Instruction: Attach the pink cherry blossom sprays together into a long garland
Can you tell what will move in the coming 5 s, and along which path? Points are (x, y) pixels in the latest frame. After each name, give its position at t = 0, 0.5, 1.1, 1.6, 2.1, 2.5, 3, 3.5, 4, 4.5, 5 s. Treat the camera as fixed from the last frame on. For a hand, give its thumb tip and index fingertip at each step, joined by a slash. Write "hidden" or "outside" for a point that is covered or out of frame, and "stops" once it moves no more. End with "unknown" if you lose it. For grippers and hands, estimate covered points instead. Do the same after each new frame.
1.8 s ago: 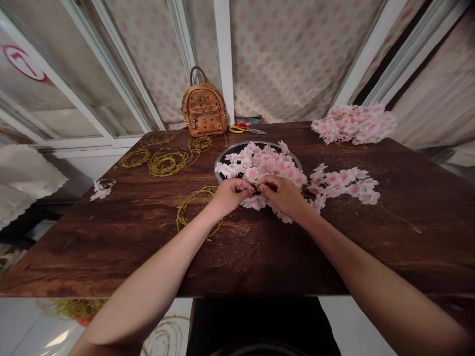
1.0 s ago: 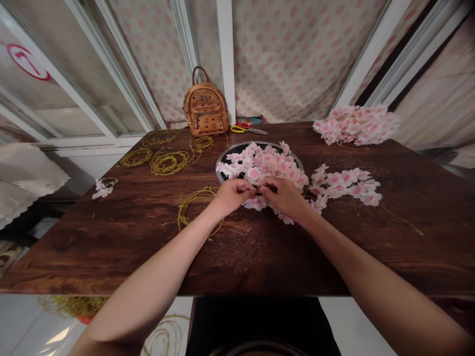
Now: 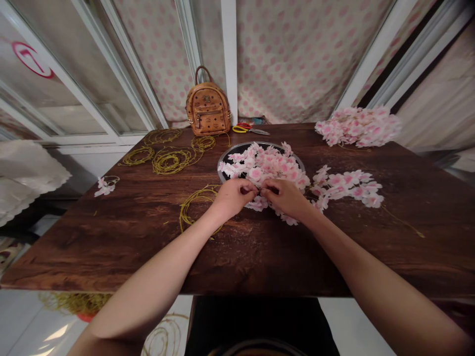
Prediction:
left hand: (256, 193)/(258, 195) (256, 194)/(257, 195) (258, 196)/(258, 197) (258, 197)/(260, 200) (258, 198)/(259, 200) (258, 197)/(260, 199) (248, 183)/(249, 186) (244, 178)/(249, 183) (250, 180)/(255, 183) (259, 196)/(264, 197) (270, 214)/(277, 218)
right hand: (266, 191)/(267, 197) (264, 192)/(266, 198) (264, 193)/(267, 200) (265, 195)/(268, 201) (265, 197)/(269, 203) (267, 197)/(265, 202) (267, 196)/(263, 200) (271, 189)/(264, 190) (270, 188)/(263, 188) (289, 181)/(298, 171) (279, 173)/(273, 161)

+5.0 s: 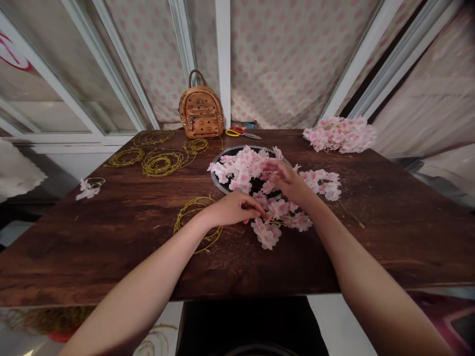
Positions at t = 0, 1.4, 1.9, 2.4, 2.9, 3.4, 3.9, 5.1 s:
left hand: (262, 216)/(269, 219) (254, 190)/(258, 190) (254, 198)/(264, 194) (249, 195)/(249, 197) (254, 198)/(255, 198) (250, 180)/(247, 185) (241, 176)/(244, 173) (237, 169)/(234, 175)
right hand: (271, 176)/(264, 165) (262, 195)/(262, 198) (263, 212)/(266, 217) (260, 207)/(263, 212) (261, 207)/(264, 211) (257, 196)/(255, 201) (255, 198)/(254, 202) (254, 200)/(252, 203)

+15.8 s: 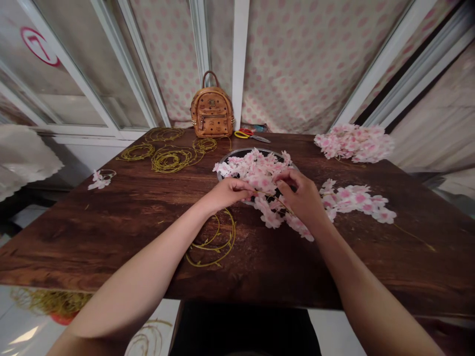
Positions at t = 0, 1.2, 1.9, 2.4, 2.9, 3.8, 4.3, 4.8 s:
small pink blossom: hidden hidden hidden hidden (232, 177) (240, 177) (256, 184) (255, 195)
left hand: (254, 196)/(259, 196) (258, 197)/(261, 201) (254, 194)/(257, 198) (237, 181)/(240, 180) (232, 184)/(234, 176) (239, 172)/(239, 174) (257, 196)/(258, 188) (251, 196)/(254, 196)
right hand: (279, 184)/(275, 184) (271, 187)/(267, 195) (264, 194)/(267, 205) (263, 199)/(266, 209) (262, 197)/(265, 205) (263, 198)/(266, 205) (264, 194)/(266, 201) (264, 194)/(266, 200)

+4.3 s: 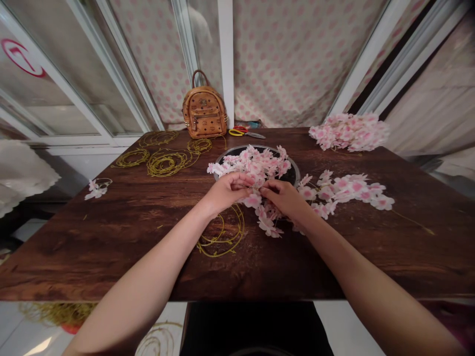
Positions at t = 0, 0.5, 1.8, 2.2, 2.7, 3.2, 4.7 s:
small pink blossom: (252, 181) (252, 192) (250, 183) stops
left hand: (254, 194)/(254, 185) (248, 194)/(251, 193) (255, 186)/(256, 190) (253, 191)/(254, 195) (252, 184)/(255, 188) stops

